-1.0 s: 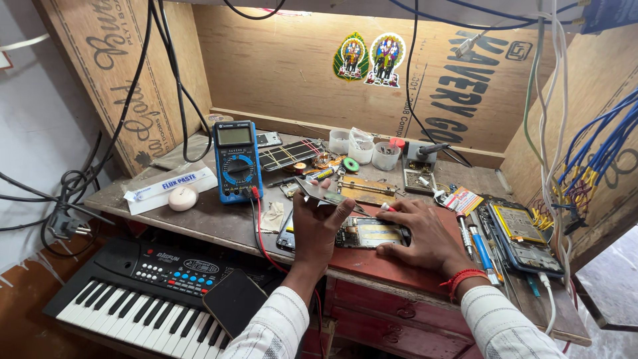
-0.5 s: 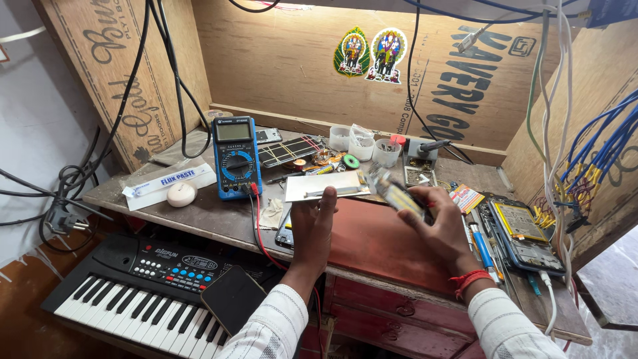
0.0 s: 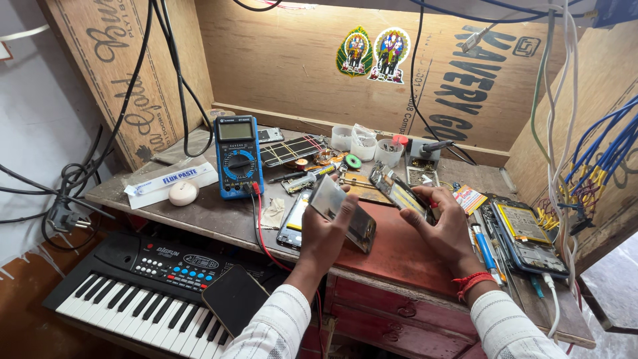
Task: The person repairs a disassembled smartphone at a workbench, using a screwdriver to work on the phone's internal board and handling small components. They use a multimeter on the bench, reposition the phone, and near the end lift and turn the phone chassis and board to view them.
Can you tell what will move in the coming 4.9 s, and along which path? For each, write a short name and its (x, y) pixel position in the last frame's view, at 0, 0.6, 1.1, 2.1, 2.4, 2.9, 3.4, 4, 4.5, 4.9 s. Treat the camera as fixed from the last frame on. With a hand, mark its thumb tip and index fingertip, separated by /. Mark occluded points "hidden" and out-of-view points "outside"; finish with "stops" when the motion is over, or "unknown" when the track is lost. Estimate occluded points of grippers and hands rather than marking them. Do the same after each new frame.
phone display panel: (343, 213) (361, 217) (372, 218) (379, 200) (390, 196) (391, 197) (389, 197) (380, 196) (383, 200) (385, 201)
phone chassis with board and ribbon cable: (401, 195) (386, 211) (392, 208) (444, 179) (437, 180) stops
small red screwdriver: (435, 204) (416, 211) (418, 211) hidden hidden hidden hidden hidden hidden hidden
left hand: (352, 197)/(339, 179) (375, 232)/(354, 173) (382, 236)/(370, 188) (379, 220)/(374, 168) (388, 223)/(385, 175) (389, 224)/(386, 180) (386, 221)/(381, 175) (382, 217)/(373, 172) (386, 219)/(377, 176) (388, 220)/(379, 176)
right hand: (401, 211)/(413, 190) (386, 236)/(395, 197) (392, 231)/(400, 197) (460, 191)/(430, 174) (452, 193)/(423, 181) (445, 193)/(418, 189) (446, 192)/(417, 183) stops

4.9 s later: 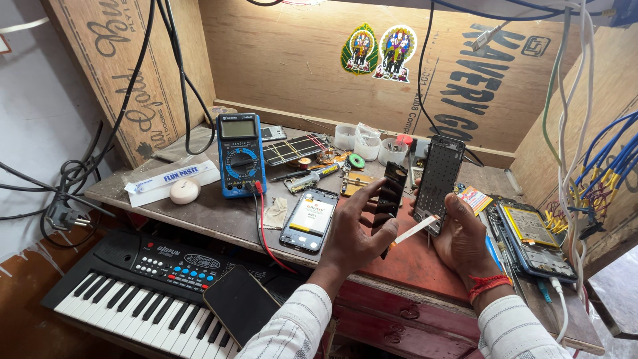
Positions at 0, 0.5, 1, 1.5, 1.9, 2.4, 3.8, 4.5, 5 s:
phone display panel: (390, 203) (389, 205) (390, 205) (390, 206) (388, 205) (384, 207) (370, 213) (346, 203) (356, 213)
phone chassis with board and ribbon cable: (439, 183) (438, 184) (438, 184) (437, 184) (428, 187) (396, 194) (389, 212) (368, 194) (364, 199)
left hand: (392, 223)/(384, 178) (391, 224)/(383, 180) (393, 224)/(385, 180) (394, 224)/(384, 180) (396, 223)/(380, 175) (395, 222)/(362, 165) (411, 244)/(385, 187) (364, 194)/(352, 175) (377, 203)/(361, 180)
right hand: (453, 195)/(425, 184) (453, 196)/(424, 185) (452, 195)/(425, 184) (452, 195)/(423, 185) (441, 200)/(419, 190) (416, 218)/(406, 189) (420, 206)/(409, 189) (418, 217)/(413, 180) (408, 225)/(407, 182)

